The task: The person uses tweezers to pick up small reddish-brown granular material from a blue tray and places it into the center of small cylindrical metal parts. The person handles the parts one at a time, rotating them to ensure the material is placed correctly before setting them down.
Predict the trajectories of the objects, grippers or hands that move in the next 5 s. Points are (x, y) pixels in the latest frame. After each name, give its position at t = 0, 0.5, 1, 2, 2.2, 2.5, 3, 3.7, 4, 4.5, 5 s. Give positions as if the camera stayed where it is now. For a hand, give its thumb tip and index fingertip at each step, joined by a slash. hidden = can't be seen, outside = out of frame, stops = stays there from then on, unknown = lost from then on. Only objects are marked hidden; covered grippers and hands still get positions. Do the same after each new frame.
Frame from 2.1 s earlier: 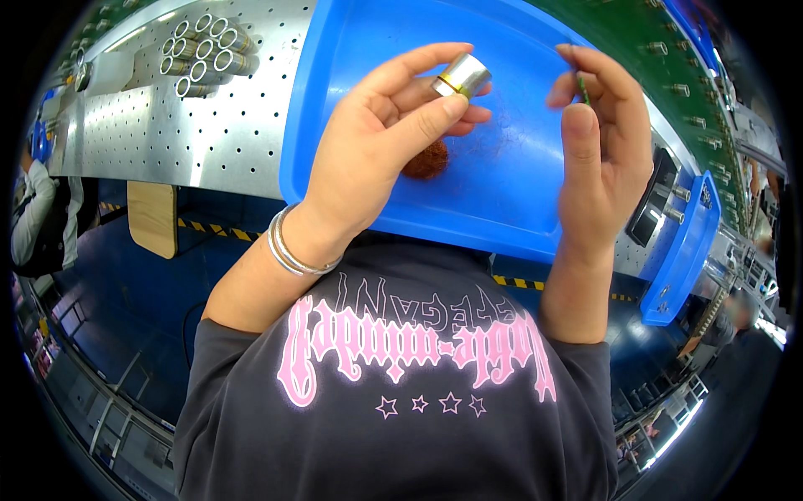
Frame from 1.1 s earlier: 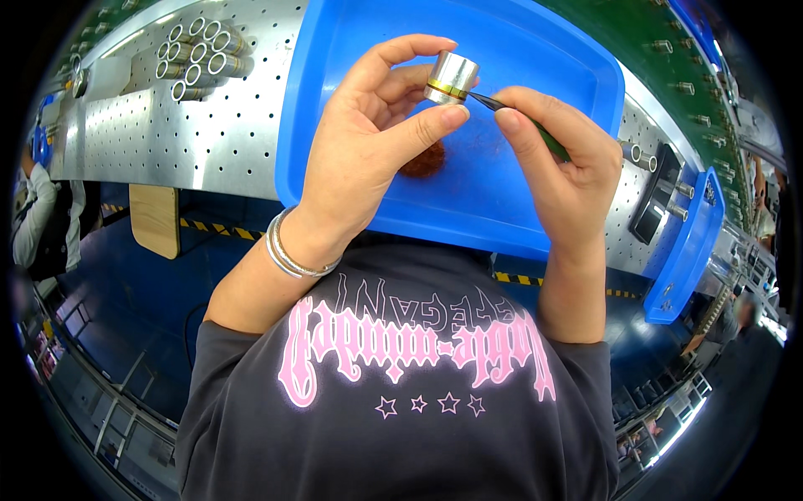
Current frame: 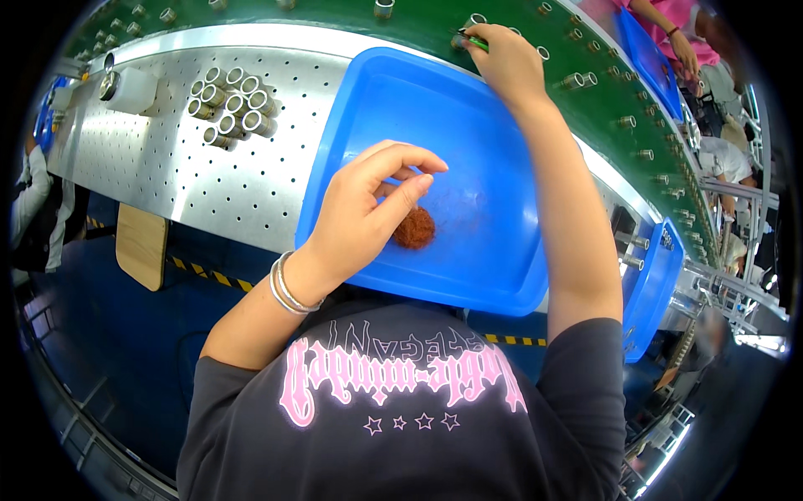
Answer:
green-handled black snips: (476, 41) (496, 168) (481, 196) (524, 190) (545, 192) (551, 193) (550, 190) (554, 176) (552, 178) (504, 181) (502, 184)
metal cylinder with yellow band: (459, 43) (448, 170) (469, 176) (487, 200) (472, 175) (471, 171) (476, 172) (478, 179) (478, 183) (460, 148) (462, 153)
left hand: (423, 183)/(435, 173) (445, 191)/(443, 119) (457, 194)/(447, 91) (472, 209)/(477, 140) (465, 192)/(466, 141) (457, 179)/(467, 141) (465, 182)/(473, 142) (469, 193)/(477, 151) (466, 195)/(475, 156) (456, 163)/(455, 122) (461, 175)/(457, 125)
right hand: (466, 41)/(471, 32) (468, 173)/(464, 156) (465, 194)/(469, 176) (499, 190)/(504, 180) (510, 189)/(519, 189) (514, 184)/(526, 186) (511, 181)/(519, 181) (516, 165)/(517, 163) (513, 167)/(514, 163) (484, 184)/(493, 164) (486, 184)/(491, 170)

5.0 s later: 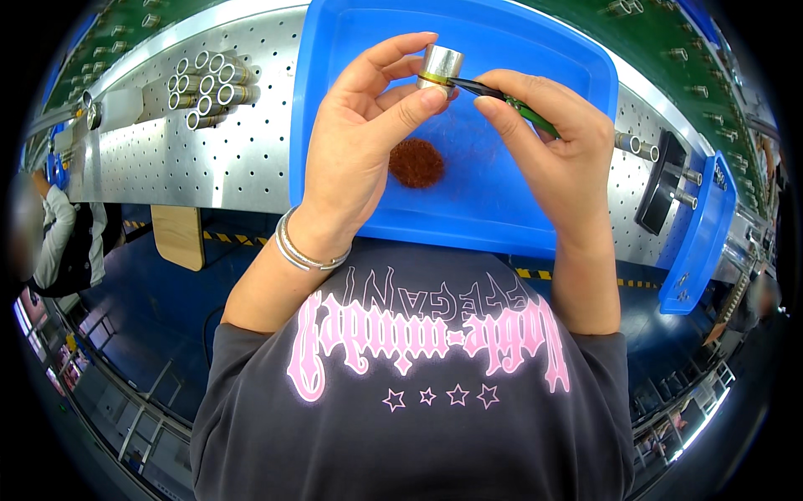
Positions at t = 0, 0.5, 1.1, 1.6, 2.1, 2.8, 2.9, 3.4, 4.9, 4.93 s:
green-handled black snips: (506, 100) (504, 96) (535, 82) (531, 94) (552, 76) (505, 100) (506, 100) (515, 34) (512, 64) (514, 67)
metal cylinder with yellow band: (439, 69) (439, 72) (448, 82) (446, 84) (441, 78) (433, 68) (434, 68) (464, 32) outside outside
left hand: (443, 95)/(432, 39) (435, 83)/(433, 38) (423, 79)/(443, 49) (451, 103)/(454, 57) (439, 94)/(450, 48) (447, 92)/(434, 37) (445, 94)/(434, 35) (435, 105)/(418, 37) (420, 90)/(439, 55) (435, 103)/(443, 55)
right hand: (484, 103)/(488, 85) (465, 106)/(476, 85) (495, 79)/(501, 70) (493, 90)/(503, 74) (517, 76)/(531, 54) (488, 97)/(487, 86) (488, 97)/(486, 86) (489, 31)/(486, 25) (472, 73)/(463, 71) (475, 73)/(467, 71)

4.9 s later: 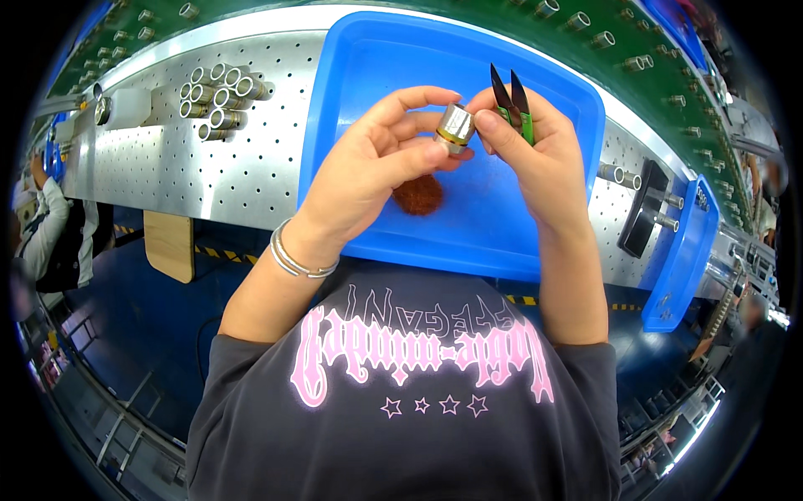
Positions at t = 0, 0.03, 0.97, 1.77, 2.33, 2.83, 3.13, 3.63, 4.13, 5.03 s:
green-handled black snips: (513, 106) (515, 109) (553, 129) (545, 132) (571, 120) (570, 119) (568, 105) (516, 129) (513, 140) (519, 135)
metal cylinder with yellow band: (455, 128) (457, 129) (466, 124) (475, 128) (467, 121) (471, 123) (478, 134) (462, 112) stops
left hand: (432, 126)/(447, 93) (444, 139)/(451, 93) (465, 134)/(467, 95) (463, 139)/(458, 74) (458, 131)/(463, 88) (463, 136)/(470, 94) (472, 147)/(476, 105) (456, 125)/(457, 86) stops
right hand: (478, 113)/(469, 110) (481, 114)/(472, 110) (511, 138)/(505, 129) (505, 145)/(508, 117) (537, 121)/(530, 122) (530, 129)/(518, 127) (528, 110)/(512, 103) (485, 134)/(492, 93) (498, 141)/(502, 125) (478, 138)/(490, 125)

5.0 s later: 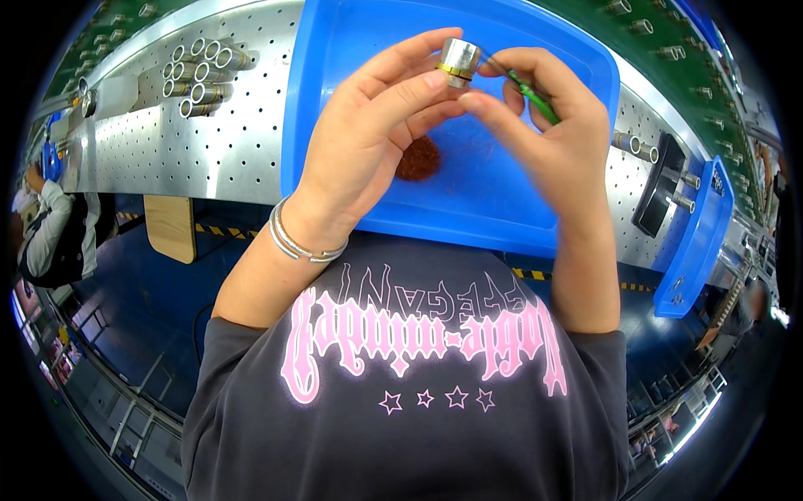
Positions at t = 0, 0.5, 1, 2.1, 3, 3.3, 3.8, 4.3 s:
green-handled black snips: (523, 89) (538, 85) (536, 94) (522, 105) (529, 110) (506, 112) stops
left hand: (442, 73)/(453, 34) (440, 72)/(458, 43) (466, 95)/(466, 44) (454, 80)/(454, 30) (458, 87)/(455, 35) (446, 81)/(453, 34) (459, 94)/(459, 43) (461, 101)/(455, 44)
right hand: (476, 91)/(490, 77) (499, 83)/(510, 71) (503, 89)/(513, 70) (504, 106)/(509, 80) (504, 108)/(507, 90) (504, 115)/(508, 101) (506, 124)/(510, 111) (502, 124)/(507, 107)

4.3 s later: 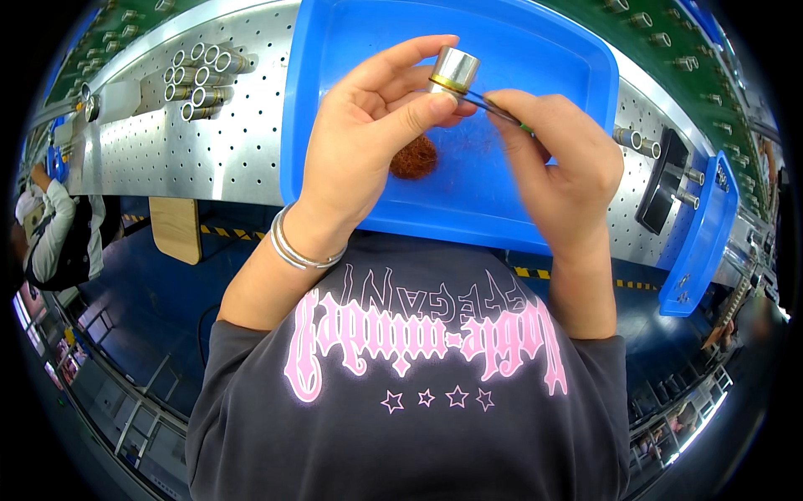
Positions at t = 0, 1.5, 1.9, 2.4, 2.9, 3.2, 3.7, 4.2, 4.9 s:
green-handled black snips: (501, 113) outside outside outside (485, 90) (582, 108) (565, 115) (570, 130) (590, 105)
metal cylinder with yellow band: (453, 73) outside outside outside outside hidden hidden hidden hidden
metal cylinder with yellow band: hidden outside outside outside (462, 77) (481, 73) (476, 73) (471, 72) (482, 83)
left hand: (453, 98)/(447, 42) (427, 72)/(426, 26) (386, 73)/(407, 49) (435, 71)/(443, 38) (475, 108)/(473, 44) (482, 99)/(473, 45) (470, 87)/(470, 48) (462, 84)/(462, 36) (469, 92)/(478, 54)
right hand: (497, 121)/(500, 104) outside outside outside (479, 87)/(473, 62) (525, 106)/(526, 100) (513, 107)/(516, 108) (532, 125)/(535, 108) (541, 96)/(555, 98)

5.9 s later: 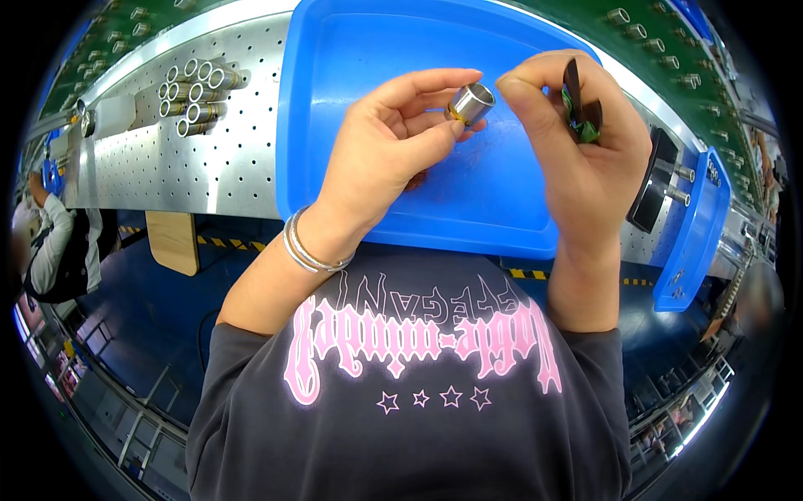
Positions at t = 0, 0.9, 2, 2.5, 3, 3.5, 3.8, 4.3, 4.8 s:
green-handled black snips: (580, 108) (507, 110) (527, 106) (527, 104) (546, 113) (508, 113) (505, 112) (518, 108) outside
metal cylinder with yellow band: (469, 105) (444, 77) (450, 84) (446, 85) (456, 97) (432, 73) (438, 78) (443, 84) outside
left hand: (461, 118)/(467, 71) (445, 98)/(436, 49) (432, 87)/(447, 57) (447, 109)/(448, 59) (450, 114)/(464, 70) (436, 97)/(430, 46) (442, 104)/(436, 46) (453, 114)/(443, 55) (446, 123)/(469, 126)
right hand: (513, 89)/(515, 81) (487, 106)/(489, 95) (486, 99)/(494, 89) (487, 99)/(494, 88) (504, 102)/(513, 87) (484, 117)/(492, 91) (481, 112)/(485, 97) (484, 107)/(490, 86) outside

